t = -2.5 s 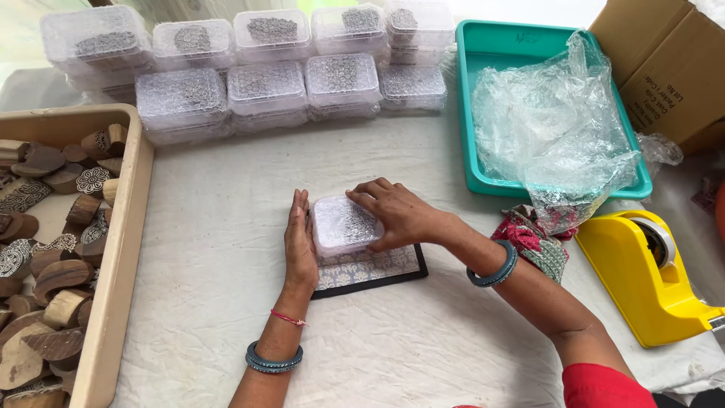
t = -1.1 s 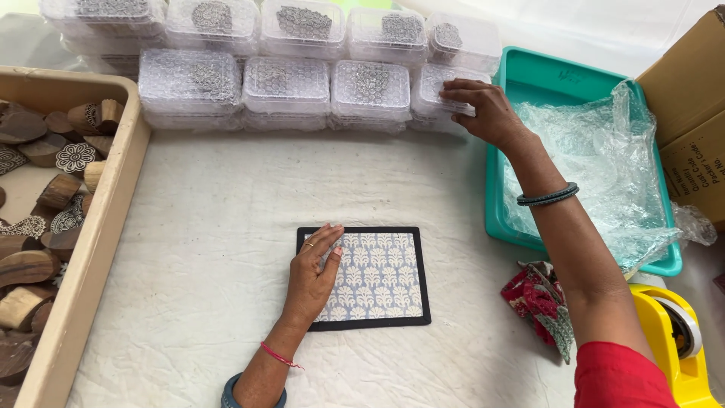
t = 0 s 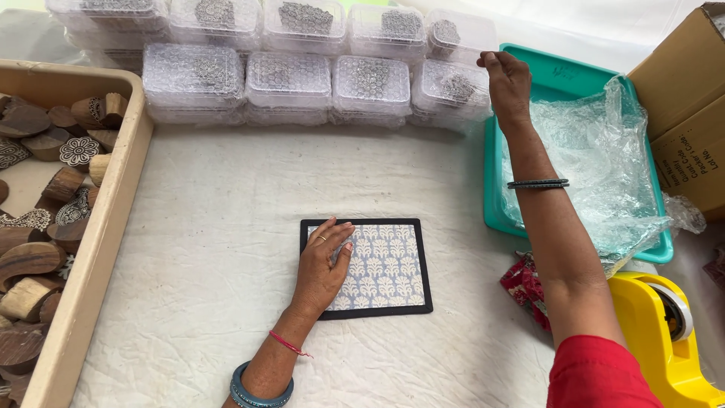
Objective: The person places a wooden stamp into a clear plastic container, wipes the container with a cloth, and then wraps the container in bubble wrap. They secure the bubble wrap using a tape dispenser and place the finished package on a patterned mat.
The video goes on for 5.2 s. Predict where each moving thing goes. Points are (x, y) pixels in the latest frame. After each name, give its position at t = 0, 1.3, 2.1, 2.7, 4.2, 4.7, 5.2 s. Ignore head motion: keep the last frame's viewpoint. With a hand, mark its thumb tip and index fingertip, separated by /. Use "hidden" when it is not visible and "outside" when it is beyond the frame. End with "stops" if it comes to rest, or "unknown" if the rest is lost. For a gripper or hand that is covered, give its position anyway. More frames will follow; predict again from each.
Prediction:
left hand: (351, 245)/(355, 231) (353, 243)/(358, 229) (355, 247)/(359, 233) (336, 247)/(319, 215) unknown
right hand: (489, 53)/(481, 54) (516, 112)/(518, 105) (585, 235)/(598, 210) (371, 271)/(364, 232) (373, 274)/(368, 241) (434, 221)/(415, 203) (415, 221)/(400, 208)

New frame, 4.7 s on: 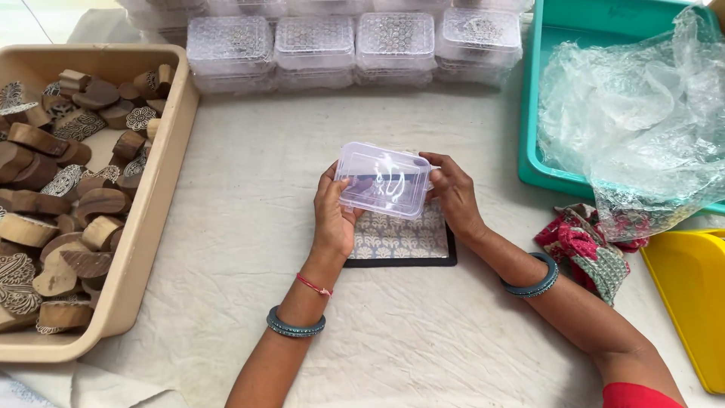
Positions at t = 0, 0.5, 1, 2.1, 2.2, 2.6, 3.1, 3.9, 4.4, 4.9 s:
clear hinged plastic container: (384, 181) (393, 185) (382, 186) (403, 223) (399, 216) (399, 214) (398, 230) (394, 210) (385, 206) (376, 210)
red patterned cloth: (586, 247) (586, 247) (586, 247) (586, 247) (586, 247) (561, 224) (382, 180) (390, 193) (404, 183) (383, 195)
left hand: (346, 181)/(347, 161) (380, 209)/(352, 154) (375, 203)/(335, 156) (361, 188)/(388, 199) (351, 185)/(379, 195) (343, 182)/(375, 184) (377, 199)/(381, 186) (382, 213)/(367, 170) (352, 205)/(354, 166) (345, 185)/(359, 174)
right hand: (434, 169)/(420, 156) (419, 173)/(409, 165) (406, 222)/(400, 168) (460, 217)/(469, 182) (504, 250)/(515, 216) (570, 242)/(568, 222) (380, 200)/(377, 171) (378, 212)/(364, 197) (428, 194)/(419, 182) (379, 234)/(374, 202)

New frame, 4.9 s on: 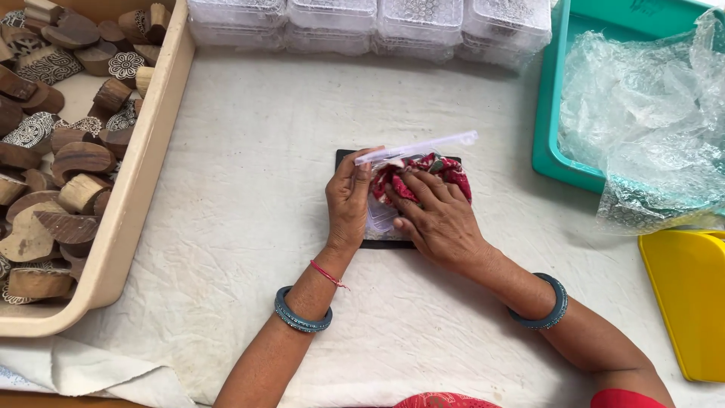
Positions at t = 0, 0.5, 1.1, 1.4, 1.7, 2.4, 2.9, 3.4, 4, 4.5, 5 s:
clear hinged plastic container: (397, 193) (394, 172) (398, 179) (382, 171) (376, 181) (391, 173) (364, 159) (371, 156) (397, 192) (409, 197) (374, 165)
red patterned cloth: (424, 179) (406, 202) (432, 198) (366, 224) (406, 174) (374, 215) (451, 171) (386, 220) (430, 173) (410, 177) (448, 183)
left hand: (366, 164)/(380, 153) (359, 158)/(376, 154) (376, 165)/(381, 160) (341, 158)/(359, 158) (341, 150)/(359, 155) (340, 153)/(367, 158) (308, 144)/(334, 143) (309, 160)/(333, 158) (348, 151)/(364, 136) (359, 160)/(365, 129) (323, 163)/(340, 160)
right hand: (396, 219)/(393, 185) (386, 231)/(368, 213) (397, 215)/(403, 198) (375, 244)/(366, 224) (412, 203)/(404, 181) (376, 236)/(351, 187) (459, 200)/(455, 185) (377, 244)/(363, 235) (456, 172)/(424, 154) (440, 166)/(412, 165) (427, 197)/(448, 160)

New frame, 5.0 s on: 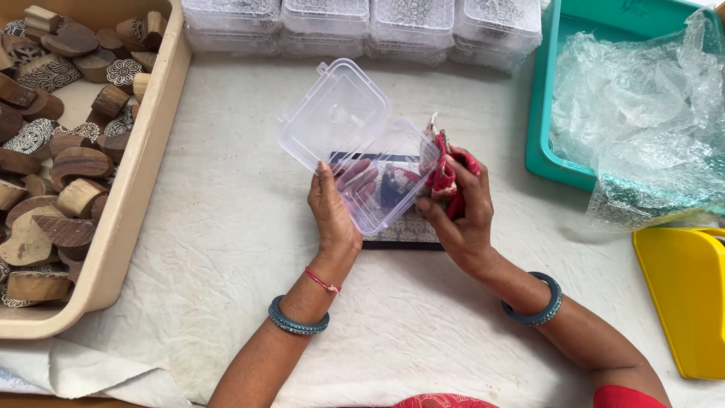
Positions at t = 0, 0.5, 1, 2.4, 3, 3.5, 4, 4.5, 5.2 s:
clear hinged plastic container: (374, 164) (370, 154) (379, 139) (396, 205) (392, 215) (413, 203) (426, 230) (404, 234) (394, 187)
red patterned cloth: (443, 172) (417, 187) (440, 172) (415, 159) (415, 194) (488, 200) (439, 169) (420, 181) (464, 192)
left hand: (324, 162)/(341, 160) (349, 174)/(358, 168) (352, 163)/(358, 154) (383, 185)/(364, 140) (384, 187)/(367, 141) (387, 181)/(383, 157) (403, 201)/(394, 167) (401, 193)/(401, 161) (369, 182)/(368, 159)
right hand: (427, 195)/(447, 158) (402, 206)/(401, 186) (441, 182)/(433, 164) (406, 188)/(399, 159) (396, 209)/(379, 189) (477, 210)/(470, 197) (433, 187)/(428, 180) (425, 206)/(408, 191) (432, 216)/(457, 174)

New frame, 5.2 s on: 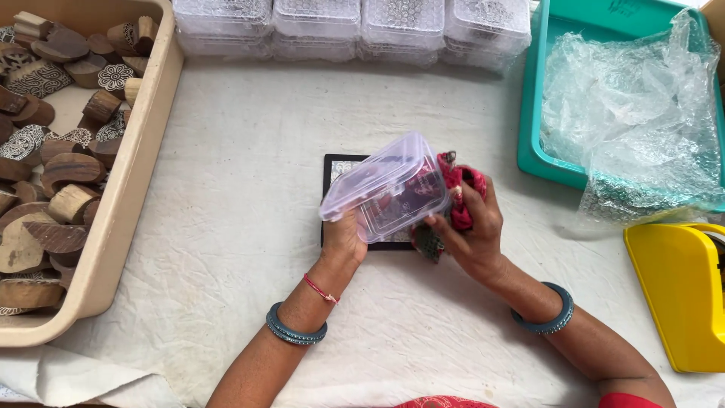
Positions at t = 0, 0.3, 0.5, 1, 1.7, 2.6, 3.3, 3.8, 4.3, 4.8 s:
clear hinged plastic container: (387, 190) (386, 175) (373, 174) (372, 169) (371, 154) (388, 190) (400, 178) stops
red patterned cloth: (457, 195) (449, 165) (425, 191) (420, 199) (409, 193) (547, 205) stops
left hand: (362, 186)/(361, 163) (369, 182)/(382, 177) (354, 182)/(362, 169) (359, 185)/(369, 177) (363, 177)/(379, 168) (348, 161)/(328, 131) (361, 188)/(357, 151) (367, 186)/(360, 153) (370, 183)/(363, 152) (363, 178)/(361, 151)
right hand: (424, 220)/(448, 177) (442, 182)/(446, 151) (414, 215)/(418, 182) (397, 241)/(394, 232) (389, 227)/(384, 212) (424, 192)/(429, 174) (431, 186)/(436, 170) (430, 183)/(435, 165) (430, 175)/(433, 160) (431, 175)/(433, 162)

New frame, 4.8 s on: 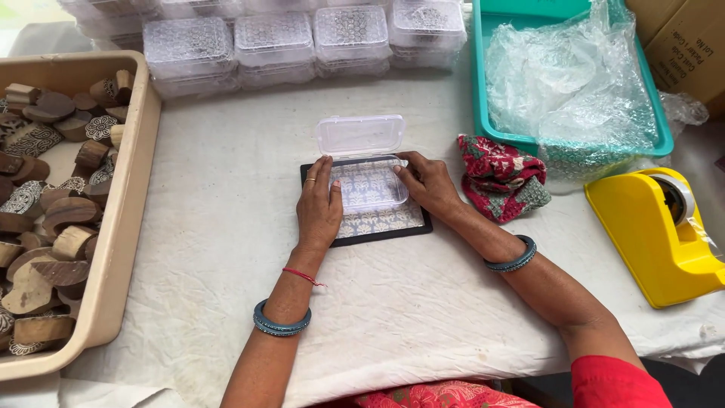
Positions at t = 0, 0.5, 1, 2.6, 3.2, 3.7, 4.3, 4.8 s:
red patterned cloth: (502, 178) (502, 178) (502, 178) (502, 178) (502, 178) (487, 181) (467, 238) (475, 254)
long carved wooden stamp: hidden hidden hidden hidden outside (269, 165) (458, 213) (461, 211)
left hand: (336, 181)/(330, 158) (332, 185)/(327, 160) (340, 185)/(331, 163) (44, 155)/(37, 142) outside (239, 135)/(274, 126) (445, 191)/(465, 201) (443, 175)/(471, 188)
right hand: (397, 168)/(398, 156) (393, 170)/(394, 157) (395, 173)/(398, 160) (433, 190)/(432, 182) (424, 183)/(425, 176) (481, 209)/(481, 170) (466, 253)/(474, 225) (481, 265)/(484, 241)

